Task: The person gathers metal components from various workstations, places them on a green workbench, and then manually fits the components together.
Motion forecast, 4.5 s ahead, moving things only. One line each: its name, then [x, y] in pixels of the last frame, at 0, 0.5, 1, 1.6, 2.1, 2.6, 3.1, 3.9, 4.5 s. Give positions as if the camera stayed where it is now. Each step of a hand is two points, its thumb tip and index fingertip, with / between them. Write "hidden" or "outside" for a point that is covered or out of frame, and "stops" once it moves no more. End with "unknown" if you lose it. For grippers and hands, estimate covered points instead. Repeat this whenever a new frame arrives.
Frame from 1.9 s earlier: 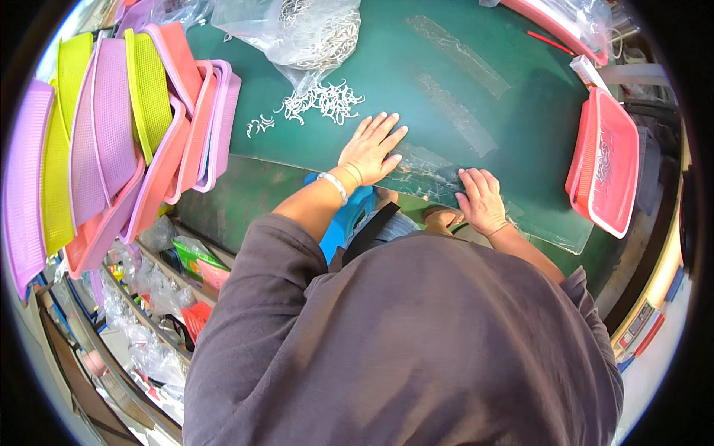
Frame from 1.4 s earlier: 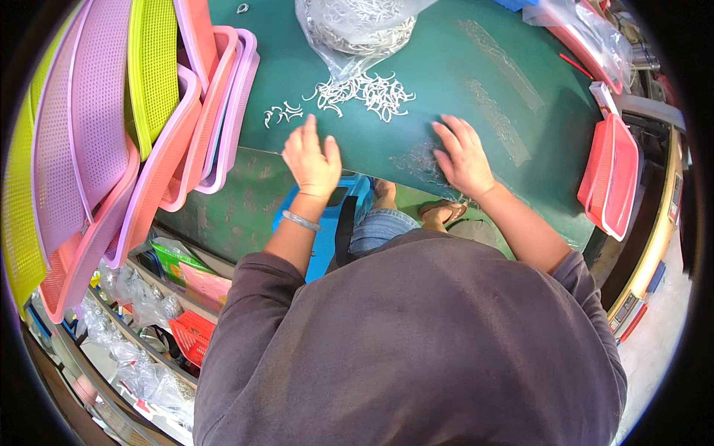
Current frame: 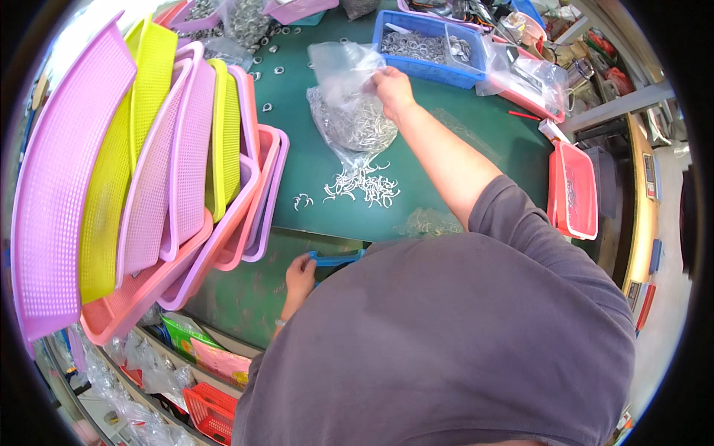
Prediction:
clear bag of thin metal hooks: [351, 111] [370, 94] [481, 106] [479, 165] [306, 319] [210, 349] [138, 324] [92, 303] [64, 264]
blue plastic stool: [332, 263] [324, 321] [324, 321] [324, 321] [324, 321] [324, 321] hidden hidden hidden
left hand: [312, 262]/[307, 257] [314, 344]/[315, 343] [363, 388]/[363, 388] [363, 392]/[368, 395] [324, 386]/[329, 386] [249, 414]/[249, 409] [169, 378]/[171, 375] [78, 293]/[73, 292] [50, 259]/[50, 257]
right hand: [375, 73]/[368, 71] [386, 8]/[383, 5] [554, 25]/[540, 14] [556, 75]/[530, 45] [258, 295]/[236, 290] [168, 339]/[164, 340] [111, 317]/[111, 321] [66, 298]/[67, 301] [47, 258]/[47, 260]

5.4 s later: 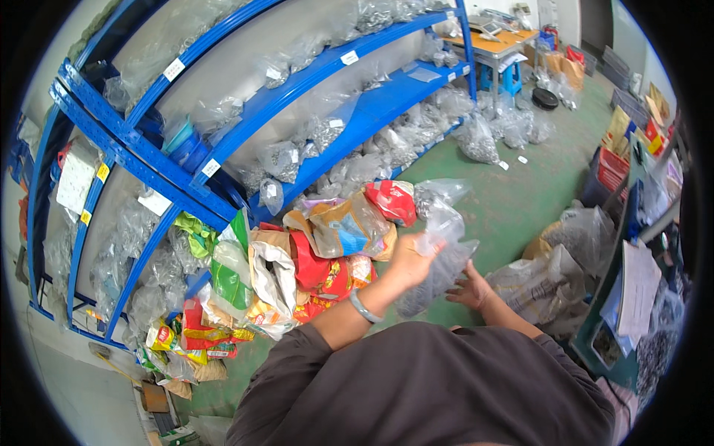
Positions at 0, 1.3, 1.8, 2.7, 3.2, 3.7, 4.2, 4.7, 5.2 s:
clear bag of thin metal hooks: [437, 259] [256, 91] [262, 99] hidden hidden hidden hidden hidden hidden
left hand: [444, 244]/[443, 240] [234, 54]/[232, 59] [231, 74]/[222, 77] [280, 51]/[290, 42] [528, 145]/[563, 153] unknown
right hand: [469, 261]/[458, 271] [461, 209]/[468, 214] [459, 205]/[467, 210] [466, 234]/[476, 236] [400, 406]/[398, 407] [410, 425]/[407, 427] outside unknown

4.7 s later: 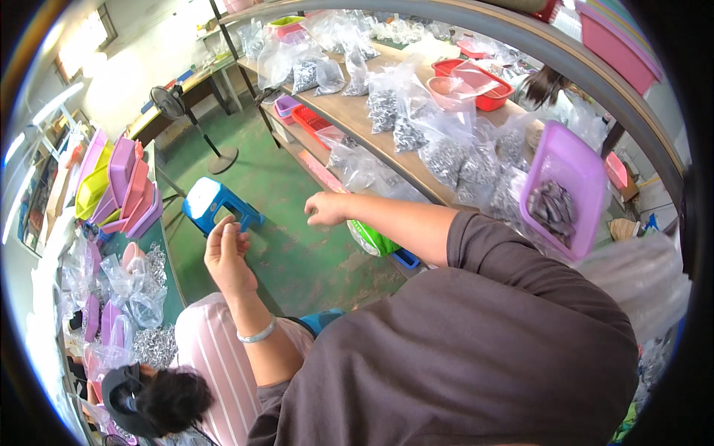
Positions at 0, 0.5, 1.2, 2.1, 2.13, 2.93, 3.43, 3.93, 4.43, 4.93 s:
full clear bag of silver metal parts: [305, 69] [305, 69] [305, 69] [305, 69] [305, 69] [305, 69] [305, 70] [307, 71] [305, 68] [271, 53]
left hand: [227, 226]/[229, 217] [211, 176]/[213, 174] [255, 100]/[254, 97] [270, 91]/[270, 88] [270, 90]/[269, 87] [265, 39]/[269, 36] [268, 72]/[269, 63] [280, 75]/[283, 68] [296, 74]/[300, 71] [288, 73]/[291, 72]
right hand: [312, 225]/[309, 214] [279, 169]/[277, 162] [271, 118]/[273, 114] [273, 104]/[279, 100] [272, 103]/[279, 99] [293, 80]/[299, 77] [306, 62]/[323, 36] [311, 53]/[314, 54] [316, 42]/[314, 47] [274, 23]/[270, 28]

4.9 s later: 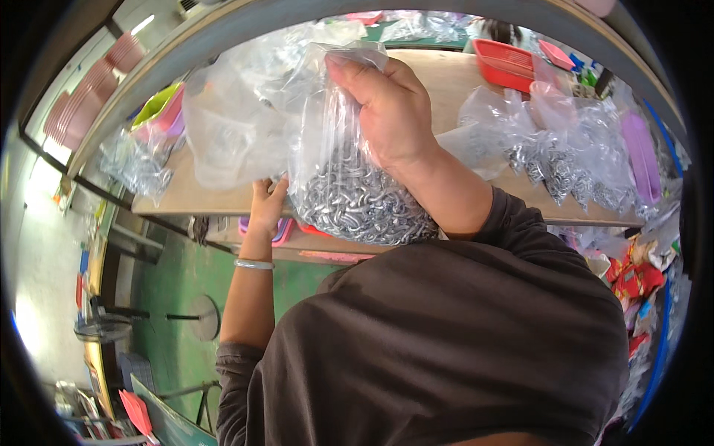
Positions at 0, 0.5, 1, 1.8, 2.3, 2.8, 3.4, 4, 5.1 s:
full clear bag of silver metal parts: [357, 173] [217, 289] [180, 302] [176, 299] [171, 320] [171, 356] [165, 380] [170, 435] [181, 442]
left hand: [282, 182]/[272, 174] [217, 301]/[231, 271] [179, 315]/[185, 287] [168, 329]/[169, 300] [165, 349]/[164, 321] [175, 394]/[167, 366] [176, 405]/[169, 386] outside/[173, 437] outside
right hand: [332, 64]/[322, 88] [134, 244]/[143, 259] [118, 270]/[131, 274] [307, 201]/[301, 181] [318, 195]/[317, 181] [192, 340]/[158, 310] [144, 375]/[145, 381] [153, 438]/[157, 443] [217, 445]/outside

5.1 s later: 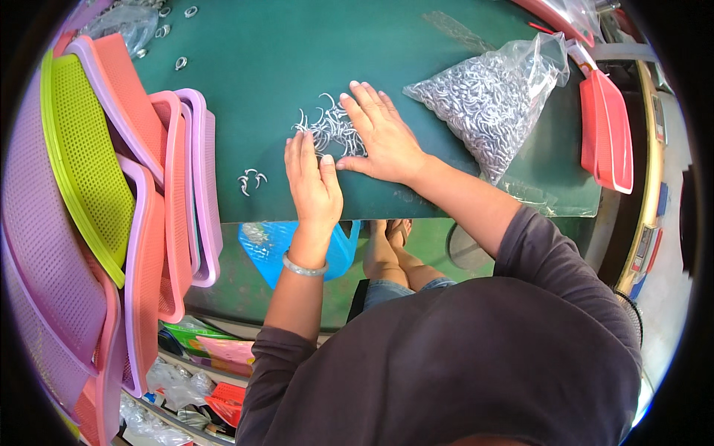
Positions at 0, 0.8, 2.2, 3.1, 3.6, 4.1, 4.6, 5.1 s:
handful of curved metal pieces: [331, 128] [326, 137] [340, 131] [303, 211] [327, 241] [330, 222] [324, 227] [326, 229]
left hand: [326, 157]/[309, 135] [319, 157]/[305, 131] [306, 182]/[341, 173] [280, 187]/[299, 185] [311, 224]/[324, 223] [310, 197]/[329, 186] [310, 195]/[325, 184] [313, 197]/[322, 190]
right hand: [343, 163]/[348, 96] [326, 166]/[309, 121] [323, 126]/[322, 118] [338, 194]/[323, 143] [323, 199]/[304, 191] [321, 217]/[303, 193] [324, 220]/[304, 195] [328, 227]/[307, 221]

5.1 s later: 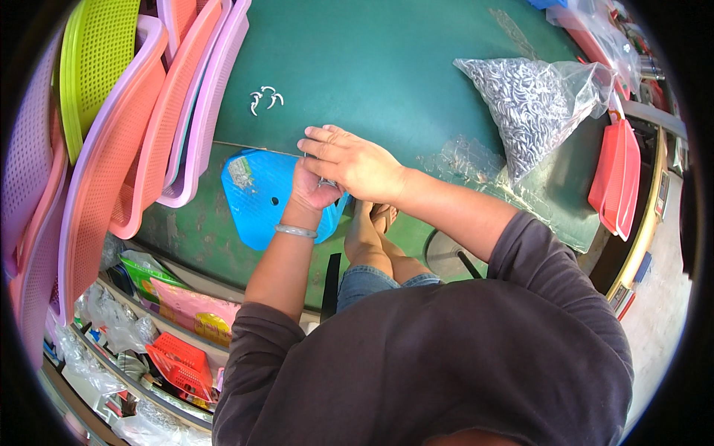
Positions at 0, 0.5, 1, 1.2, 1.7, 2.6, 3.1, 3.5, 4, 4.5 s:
large part-filled clear bag of metal parts: hidden hidden hidden hidden outside outside outside outside [144, 436] [141, 435]
handful of curved metal pieces: [327, 181] hidden hidden hidden hidden [159, 445] outside [154, 439] hidden hidden
left hand: [320, 145]/[334, 139] [322, 157]/[334, 153] [318, 173]/[331, 169] [307, 192]/[321, 185] [194, 333]/[202, 340] outside outside [142, 444]/[145, 438] [159, 406]/[177, 415] [149, 401]/[166, 414]
right hand: [333, 176]/[312, 162] [324, 191]/[307, 180] [322, 210]/[305, 200] [317, 232]/[300, 223] [231, 378]/[215, 384] [138, 438]/[129, 443] [150, 428]/[152, 431] [142, 430]/[144, 435] [120, 428]/[122, 431] [121, 438]/[122, 439]

